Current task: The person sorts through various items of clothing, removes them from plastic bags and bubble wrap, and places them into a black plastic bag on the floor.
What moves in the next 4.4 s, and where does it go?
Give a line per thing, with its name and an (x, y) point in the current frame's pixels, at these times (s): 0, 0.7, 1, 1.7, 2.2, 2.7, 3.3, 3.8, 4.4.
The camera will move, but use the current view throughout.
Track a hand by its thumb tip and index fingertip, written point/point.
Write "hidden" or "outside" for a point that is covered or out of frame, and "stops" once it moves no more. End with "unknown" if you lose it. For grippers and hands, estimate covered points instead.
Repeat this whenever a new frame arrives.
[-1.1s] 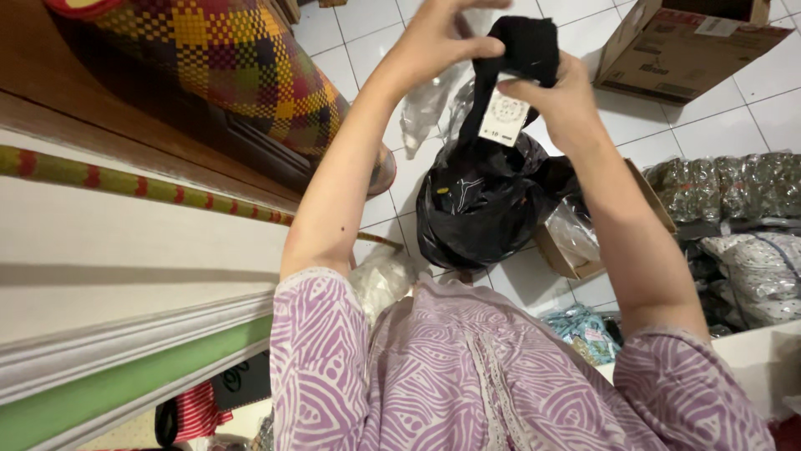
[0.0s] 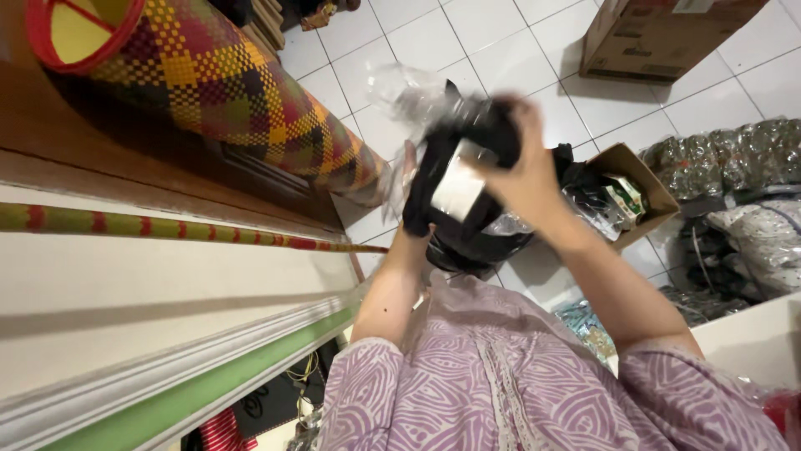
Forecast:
black garment bundle with white tag: (466, 169) (554, 157) (547, 163) (542, 174) (561, 168) (561, 200) (540, 188) (483, 142) (464, 228)
clear plastic bag: (407, 113) (441, 97) (455, 132) (445, 172) (482, 175) (461, 154) (444, 122) (535, 169) (544, 191)
left hand: (425, 139)/(453, 123) (420, 187)/(433, 178) (410, 209)/(421, 210) (412, 216)/(417, 216) (462, 213)/(470, 200) (459, 189)/(465, 154) (482, 210)/(515, 167) (584, 274)/(616, 213) (454, 250)/(457, 236)
right hand: (465, 172)/(491, 121) (547, 171)/(552, 128) (542, 183)/(517, 82) (529, 188)/(502, 153) (538, 186)/(515, 179) (558, 191)/(553, 170) (496, 158)/(494, 151) (486, 135)/(479, 119) (441, 217)/(449, 200)

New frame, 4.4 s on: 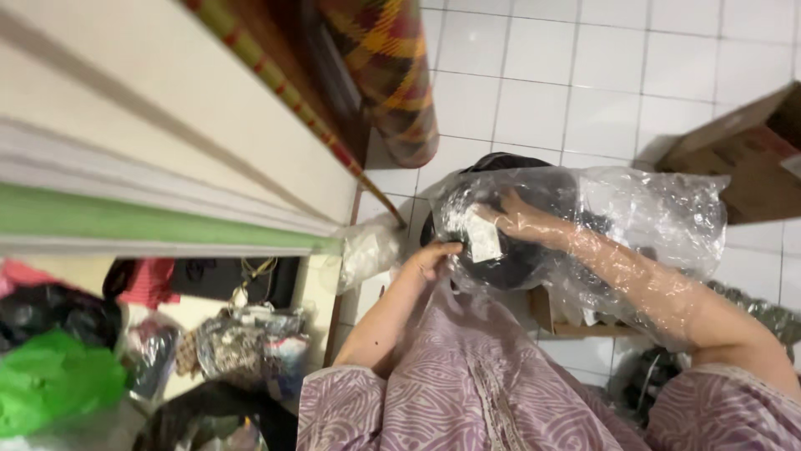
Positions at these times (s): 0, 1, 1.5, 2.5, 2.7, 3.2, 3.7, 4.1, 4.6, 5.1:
black garment bundle with white tag: (488, 232) (289, 355) (230, 440) outside outside outside hidden hidden hidden hidden
clear plastic bag: (582, 244) (272, 257) (153, 416) outside outside outside hidden hidden hidden hidden
left hand: (465, 246)/(474, 235) (260, 390)/(255, 357) outside outside outside outside outside outside outside outside
right hand: (479, 209)/(491, 200) (290, 316)/(290, 315) (148, 368)/(156, 355) outside outside outside outside outside outside outside

